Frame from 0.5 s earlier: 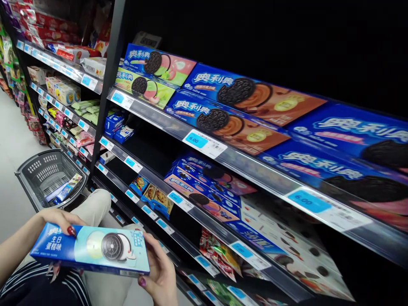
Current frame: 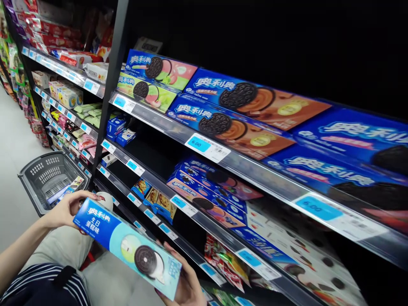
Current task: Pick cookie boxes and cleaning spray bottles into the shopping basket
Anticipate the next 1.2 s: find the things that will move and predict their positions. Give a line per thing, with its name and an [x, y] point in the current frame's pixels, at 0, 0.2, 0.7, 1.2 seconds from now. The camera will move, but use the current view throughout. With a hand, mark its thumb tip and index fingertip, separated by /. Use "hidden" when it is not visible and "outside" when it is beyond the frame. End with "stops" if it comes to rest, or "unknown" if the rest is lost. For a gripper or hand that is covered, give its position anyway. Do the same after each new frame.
blue and turquoise Oreo cookie box: [126, 247] [129, 248] [110, 250] [117, 240]
left hand: [85, 234]/[96, 200] [84, 235]/[95, 201] [96, 222]/[104, 204] [89, 222]/[98, 200]

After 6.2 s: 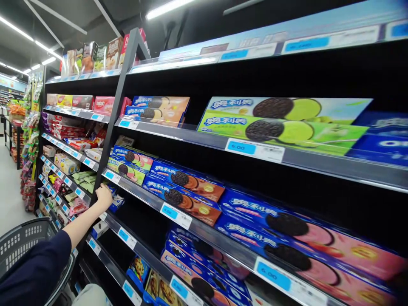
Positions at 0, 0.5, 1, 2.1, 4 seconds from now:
blue Oreo box with colorful cartoon side: [115, 199] [98, 256] outside outside outside
left hand: [113, 194]/[108, 188] [74, 258]/[70, 257] outside/[24, 305] unknown

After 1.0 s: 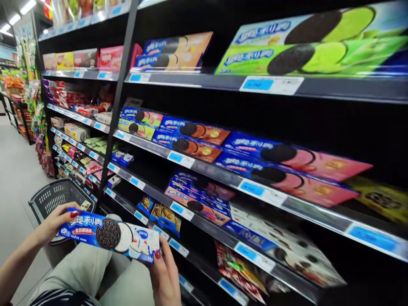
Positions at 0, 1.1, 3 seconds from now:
blue Oreo box with colorful cartoon side: [110, 235] [114, 273] [141, 270]
right hand: [158, 249]/[151, 229] [103, 282]/[130, 261] [178, 283]/[197, 270]

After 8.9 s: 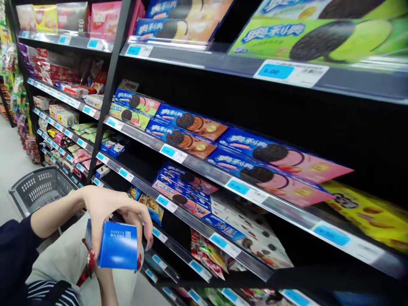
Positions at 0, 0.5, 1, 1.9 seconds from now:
blue Oreo box with colorful cartoon side: [117, 244] [106, 266] [108, 220] [114, 232]
left hand: [88, 280]/[146, 243] [63, 250]/[130, 282] [86, 223]/[126, 208] [79, 216]/[82, 204]

